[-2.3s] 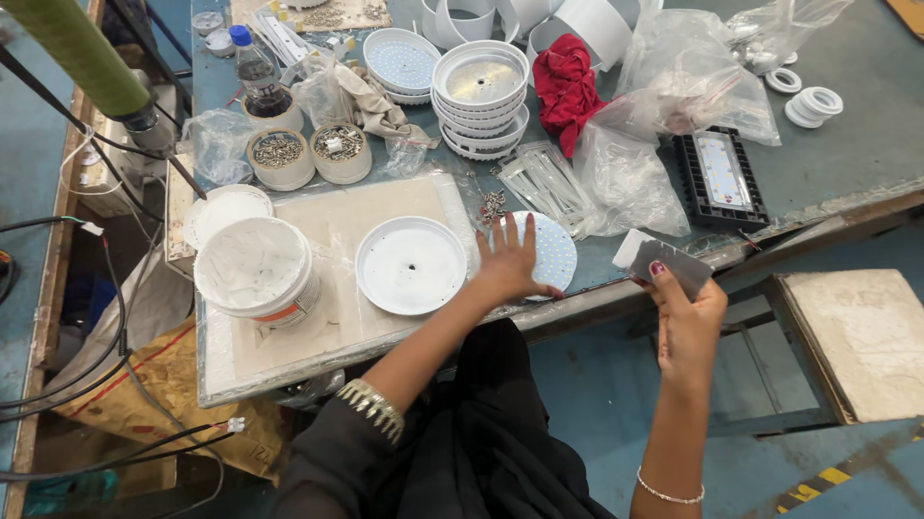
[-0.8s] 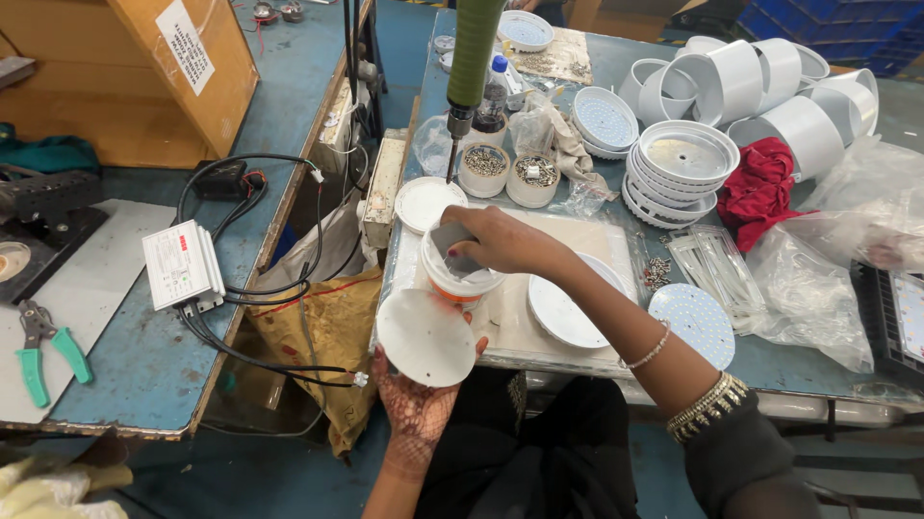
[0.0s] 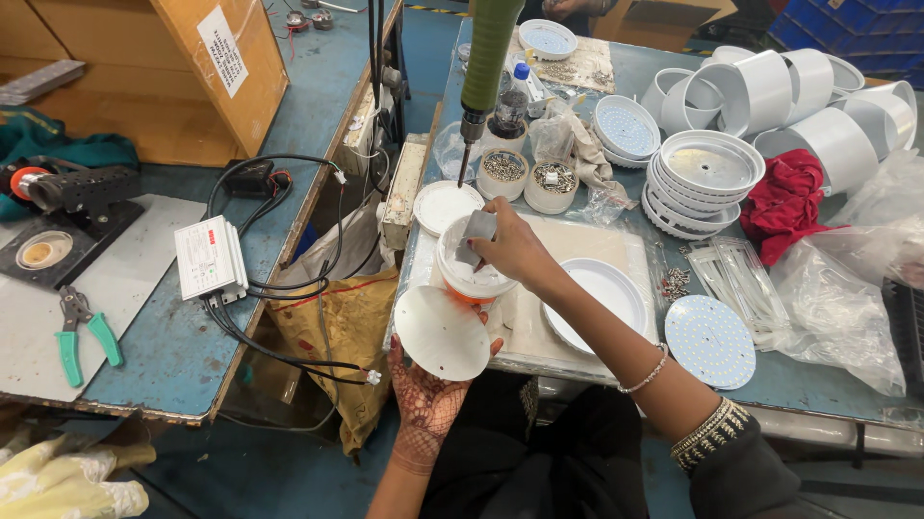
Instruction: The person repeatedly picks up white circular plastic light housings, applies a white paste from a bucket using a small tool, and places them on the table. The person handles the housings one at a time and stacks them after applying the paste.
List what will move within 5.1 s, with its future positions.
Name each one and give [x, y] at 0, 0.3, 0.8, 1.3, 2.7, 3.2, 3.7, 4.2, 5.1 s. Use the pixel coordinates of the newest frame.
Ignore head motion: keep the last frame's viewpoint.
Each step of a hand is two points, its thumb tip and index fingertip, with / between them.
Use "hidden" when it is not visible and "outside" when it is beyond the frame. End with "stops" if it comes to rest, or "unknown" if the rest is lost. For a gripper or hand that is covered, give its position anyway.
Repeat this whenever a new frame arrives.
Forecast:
grey scraper card: [476, 235] [484, 226] [503, 240] [467, 333] [595, 332] [573, 375] [600, 386] [594, 385] [610, 392]
round LED board: [442, 333] [439, 332] [444, 336] [461, 347] [546, 362] [541, 358] [546, 358] [545, 364] [575, 359]
left hand: [393, 330]/[443, 299] [387, 329]/[438, 298] [382, 336]/[440, 294] [406, 353]/[457, 313] [523, 363]/[551, 329] [524, 356]/[546, 330] [504, 335]/[548, 329] [506, 334]/[560, 329] [583, 426]/[555, 301]
right hand: [470, 243]/[483, 216] [472, 233]/[491, 208] [497, 244]/[495, 230] [492, 371]/[457, 331] [581, 330]/[575, 310] [573, 376]/[566, 349] [591, 381]/[579, 357] [600, 394]/[584, 364] [597, 386]/[598, 359]

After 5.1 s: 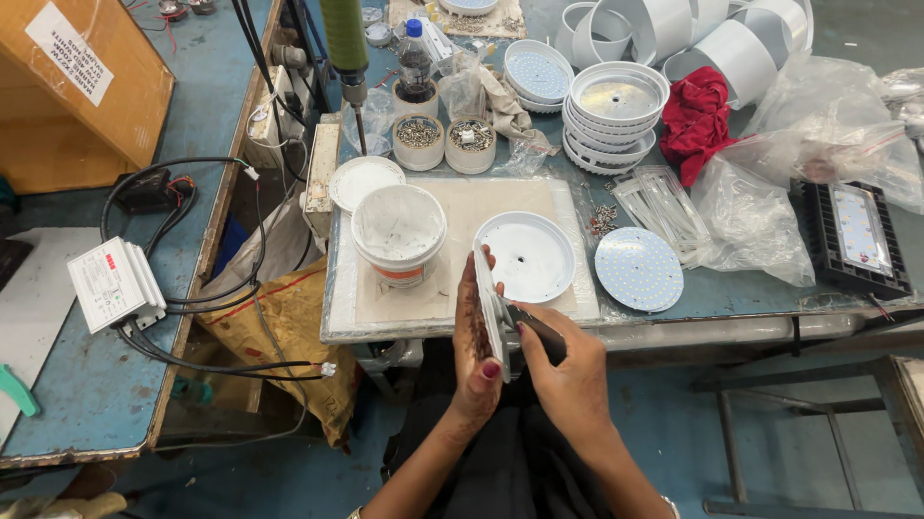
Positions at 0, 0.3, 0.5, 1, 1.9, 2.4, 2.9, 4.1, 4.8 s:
grey scraper card: [534, 332] [549, 364] [554, 386] [528, 326] [514, 338] [718, 274] [732, 260] stops
round LED board: [489, 307] [488, 304] [481, 300] [475, 289] [474, 285] [510, 252] [522, 257] [544, 40] [546, 62]
white circular light housing: [524, 257] [524, 257] [524, 257] [524, 257] [524, 257] [524, 257] [524, 257] [545, 39] [545, 66]
left hand: [495, 367]/[472, 255] [518, 376]/[457, 254] [504, 365]/[448, 249] [489, 342]/[450, 244] [447, 319]/[469, 263] [527, 261]/[515, 201] [553, 291]/[530, 241] [569, 58]/[543, 48] [626, 139]/[597, 106]
right hand: [522, 328]/[520, 303] [532, 358]/[526, 331] [541, 381]/[531, 354] [513, 323]/[509, 302] [516, 353]/[504, 313] [713, 272]/[720, 260] [723, 258]/[728, 250] stops

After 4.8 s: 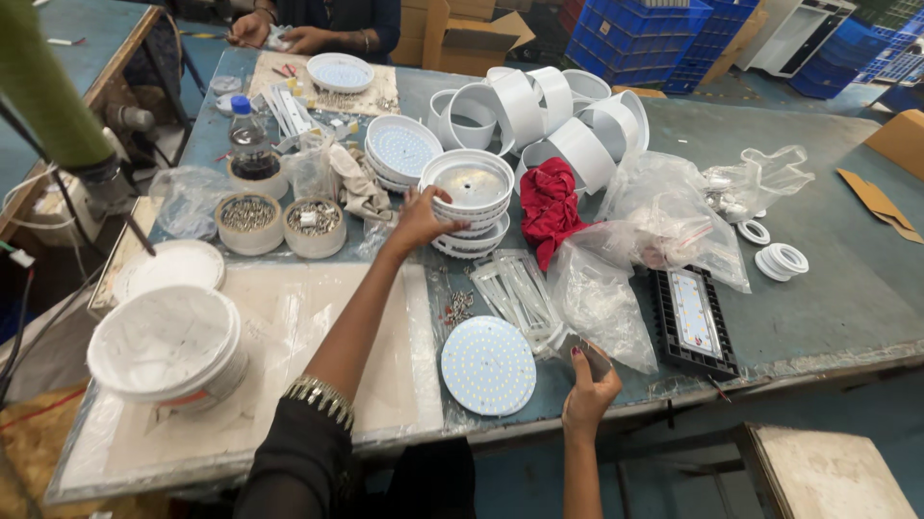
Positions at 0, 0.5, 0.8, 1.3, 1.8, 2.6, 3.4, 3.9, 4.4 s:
grey scraper card: [583, 355] [584, 350] [586, 352] [590, 337] [234, 307] [223, 357] [189, 365] [176, 372] [193, 300]
white circular light housing: [466, 183] [465, 181] [437, 235] [312, 398] [295, 403] stops
white paste bucket: [170, 350] [170, 350] [170, 350] [170, 350] [180, 338] [192, 374] [186, 371] [175, 370] [156, 347]
left hand: [475, 224]/[448, 190] [472, 184]/[455, 176] [423, 268]/[406, 250] [288, 450]/[270, 431] [228, 389]/[129, 320] [229, 404]/[126, 344] [233, 404]/[128, 340] [233, 404]/[119, 339] [224, 390]/[115, 331]
right hand: [577, 351]/[583, 341] [579, 346]/[583, 336] [582, 344]/[587, 334] [598, 340]/[615, 346] [243, 313]/[231, 295] [250, 381]/[223, 391] [197, 381]/[176, 366] [178, 387]/[172, 355] [190, 303]/[204, 275]

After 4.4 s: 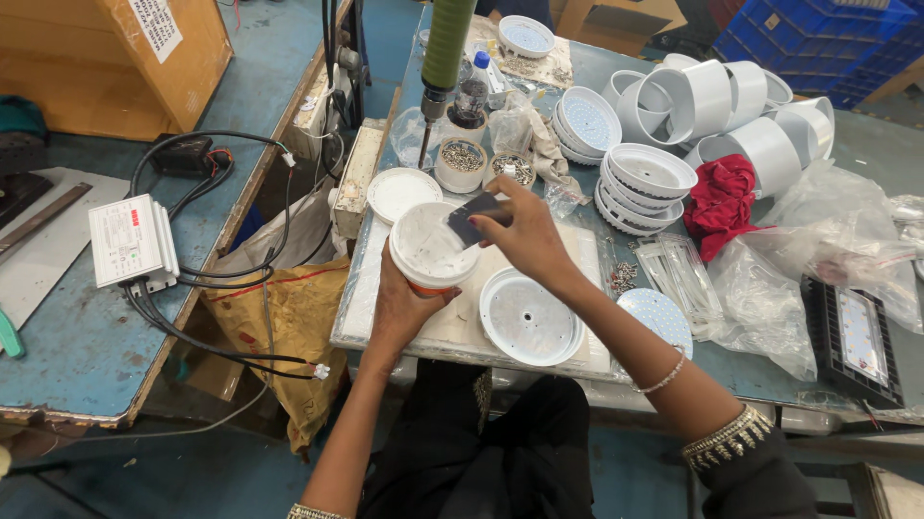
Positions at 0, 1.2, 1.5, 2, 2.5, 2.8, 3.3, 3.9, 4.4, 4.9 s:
grey scraper card: [475, 219] [545, 310] [558, 337] [589, 302] [569, 333] [554, 366] [587, 355] [575, 378] [590, 331] [595, 348]
white circular light housing: [531, 316] [538, 321] [551, 329] [574, 338] [564, 332] [562, 327] [557, 316] [582, 331] [576, 337] [585, 341]
left hand: [460, 296]/[394, 231] [501, 309]/[484, 305] [520, 304]/[506, 305] [555, 306]/[549, 279] [561, 286]/[561, 273] [550, 274]/[557, 271] [545, 258]/[550, 262] [580, 288]/[561, 270] [561, 300]/[543, 282] [568, 312]/[548, 291]
right hand: [474, 221]/[486, 201] [569, 355]/[549, 324] [577, 373]/[564, 345] [582, 301]/[585, 302] [561, 330]/[558, 306] [559, 369]/[540, 341] [590, 364]/[575, 343] [570, 379]/[570, 358] [591, 329]/[590, 312] [587, 350]/[590, 356]

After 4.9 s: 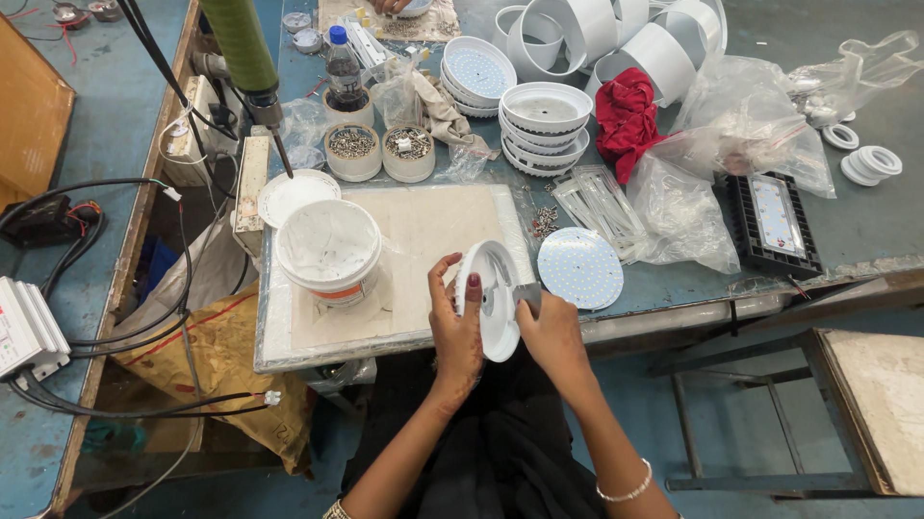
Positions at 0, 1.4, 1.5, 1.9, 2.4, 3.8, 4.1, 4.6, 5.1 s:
grey scraper card: [527, 297] [480, 331] [500, 338] [495, 302] [510, 291] [502, 286] [527, 302] [461, 303] [571, 276]
white circular light housing: [489, 300] [483, 291] [483, 291] [484, 290] [485, 289] [487, 299] [489, 300] [487, 294] [471, 269]
left hand: [474, 275]/[458, 257] [449, 267]/[449, 251] [449, 265]/[448, 251] [455, 262]/[452, 250] [454, 261]/[450, 251] [454, 283]/[448, 267] [453, 283]/[448, 268] [439, 265]/[445, 260] [438, 220]/[435, 222]
right hand: [519, 301]/[526, 306] [502, 345]/[470, 320] [514, 337]/[485, 313] [499, 308]/[484, 287] [511, 293]/[501, 274] [506, 303]/[504, 278] [521, 310]/[519, 298] [475, 318]/[458, 292] [559, 281]/[554, 268]

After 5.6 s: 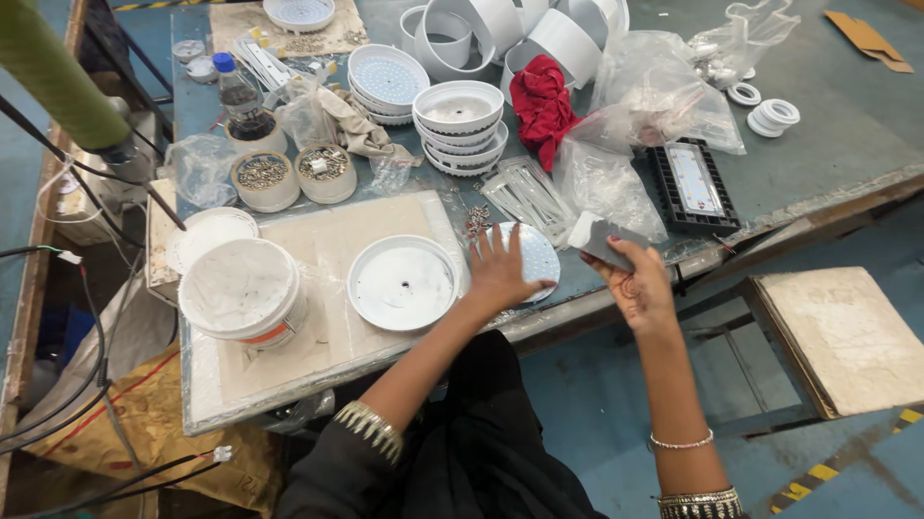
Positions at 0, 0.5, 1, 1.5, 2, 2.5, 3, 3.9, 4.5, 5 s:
grey scraper card: [606, 241] [620, 263] [609, 279] [326, 333] [289, 404] [242, 252] [230, 274] [230, 261] [244, 250] [266, 301]
round LED board: [520, 261] [514, 260] [494, 239] [319, 340] [229, 376] [182, 442] [145, 425] [158, 424] [148, 428] [174, 421]
left hand: [551, 283]/[511, 223] [547, 293]/[520, 217] [513, 251]/[478, 190] [286, 345]/[344, 300] [227, 379]/[304, 318] [185, 428]/[269, 348] [148, 430]/[224, 346] [148, 431]/[224, 350] [140, 429]/[221, 345] [161, 427]/[238, 351]
right hand: [617, 241]/[609, 239] [631, 264]/[628, 260] [617, 286]/[610, 269] [349, 343]/[322, 316] [318, 411]/[279, 392] [251, 257]/[230, 243] [235, 289]/[222, 259] [224, 278]/[230, 229] [236, 261]/[247, 223] [270, 306]/[248, 284]

